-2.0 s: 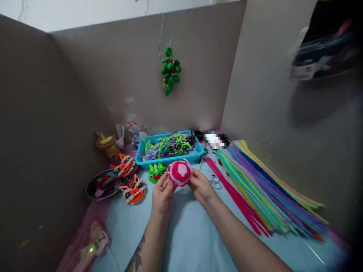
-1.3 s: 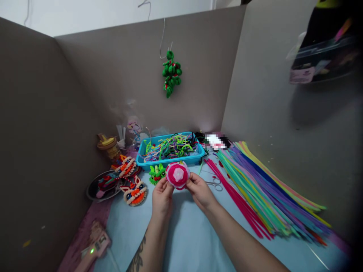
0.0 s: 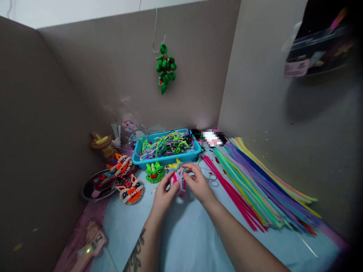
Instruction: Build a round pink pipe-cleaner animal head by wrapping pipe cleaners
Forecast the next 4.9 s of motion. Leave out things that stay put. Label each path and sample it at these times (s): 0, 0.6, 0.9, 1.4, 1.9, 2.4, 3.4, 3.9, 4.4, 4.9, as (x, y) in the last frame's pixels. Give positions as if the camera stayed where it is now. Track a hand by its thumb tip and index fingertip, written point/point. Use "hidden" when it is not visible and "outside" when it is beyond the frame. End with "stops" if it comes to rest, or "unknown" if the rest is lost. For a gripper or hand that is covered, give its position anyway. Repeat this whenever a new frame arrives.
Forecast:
left hand: (178, 182)/(175, 171) (178, 183)/(175, 172) (180, 184)/(177, 173) (184, 189)/(177, 173) (182, 187)/(176, 173) (181, 187)/(175, 172) (180, 187)/(177, 173) (177, 183)/(170, 170) stops
right hand: (185, 174)/(182, 167) (183, 177)/(183, 178) (183, 175)/(184, 175) (182, 175)/(184, 177) (181, 176)/(179, 174) (181, 177)/(177, 178) (181, 178)/(180, 181) (182, 177)/(181, 171) (183, 183)/(181, 176) (179, 184)/(183, 176)

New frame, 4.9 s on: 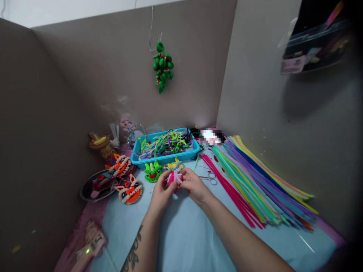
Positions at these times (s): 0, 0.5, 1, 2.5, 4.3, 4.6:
left hand: (176, 181)/(172, 171) (175, 179)/(171, 171) (179, 185)/(175, 173) (180, 190)/(174, 171) (172, 178)/(162, 170) (172, 178)/(162, 169)
right hand: (177, 183)/(182, 175) (178, 179)/(177, 174) (181, 174)/(182, 178) (178, 179)/(183, 170) (175, 178)/(179, 184) (176, 177)/(179, 182)

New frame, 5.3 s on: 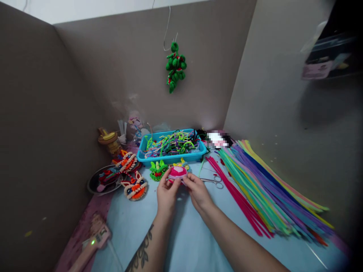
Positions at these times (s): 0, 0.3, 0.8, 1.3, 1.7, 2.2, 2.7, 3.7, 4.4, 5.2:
right hand: (182, 177)/(184, 182) (182, 177)/(184, 183) (182, 177)/(185, 178) (182, 178)/(182, 179) (181, 178)/(182, 180) (180, 180)/(180, 180) (184, 178)/(183, 180) (185, 179)/(182, 179) (184, 179)/(182, 180) (181, 185)/(176, 179)

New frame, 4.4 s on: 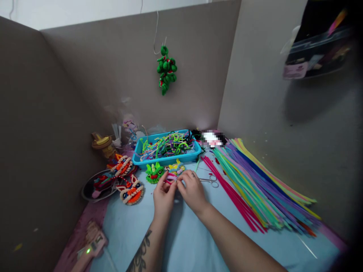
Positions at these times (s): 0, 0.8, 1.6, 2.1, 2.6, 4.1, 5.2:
round pink pipe-cleaner head: (171, 178) (170, 178) (170, 177) (169, 173) (174, 174) (172, 175) (177, 173)
left hand: (177, 181)/(168, 171) (172, 179)/(160, 170) (171, 178)/(159, 170) (168, 177)/(159, 171) (173, 179)/(162, 171) (172, 179)/(160, 172) (176, 181)/(162, 169)

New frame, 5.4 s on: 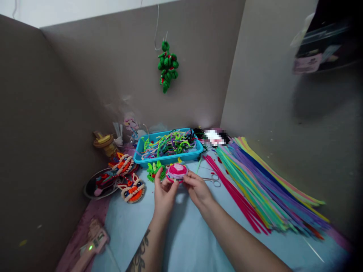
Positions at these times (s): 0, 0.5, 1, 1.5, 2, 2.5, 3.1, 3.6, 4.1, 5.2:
round pink pipe-cleaner head: (177, 172) (179, 172) (181, 185) (175, 180) (175, 180) (175, 180) (175, 180) (176, 179) (172, 179) (172, 182)
left hand: (178, 181)/(162, 168) (175, 180)/(161, 168) (179, 186)/(178, 173) (177, 182)/(170, 168) (178, 183)/(172, 170) (175, 180)/(170, 168) (175, 179)/(170, 169) (176, 180)/(172, 170) (173, 181)/(165, 166) (181, 187)/(171, 171)
right hand: (183, 177)/(186, 180) (185, 175)/(184, 176) (185, 180)/(185, 182) (180, 178)/(185, 183) (179, 180)/(185, 185) (178, 180)/(182, 185) (177, 179)/(181, 184) (177, 182)/(179, 185) (176, 183)/(178, 185) (178, 179)/(179, 182)

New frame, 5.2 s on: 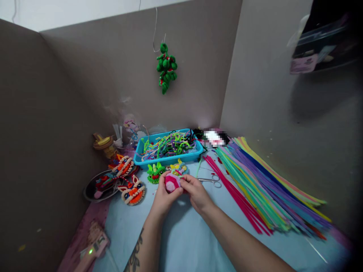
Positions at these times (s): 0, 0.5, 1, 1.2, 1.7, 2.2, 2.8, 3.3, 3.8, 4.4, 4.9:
round pink pipe-cleaner head: (172, 183) (178, 178) (186, 186) (185, 190) (184, 189) (183, 189) (176, 180) (170, 181) (172, 178) stops
lavender pipe cleaner: hidden hidden hidden hidden hidden hidden (271, 139) (189, 201) (190, 201) (197, 175) (208, 191)
left hand: (182, 188)/(171, 172) (172, 181)/(171, 170) (181, 183)/(181, 176) (182, 185)/(181, 178) (181, 184)/(179, 178) (180, 183)/(178, 177) (168, 177)/(169, 171) (160, 176)/(160, 171) (171, 179)/(161, 171) (165, 178)/(164, 174) (169, 180)/(167, 175)
right hand: (178, 180)/(180, 183) (184, 173)/(181, 172) (228, 158)/(224, 160) (231, 158)/(230, 161) (234, 159)/(235, 162) (233, 161)/(235, 163) (260, 133)/(260, 125) (178, 180)/(181, 179) (181, 178)/(181, 183) (193, 181)/(186, 177) (181, 187)/(176, 182)

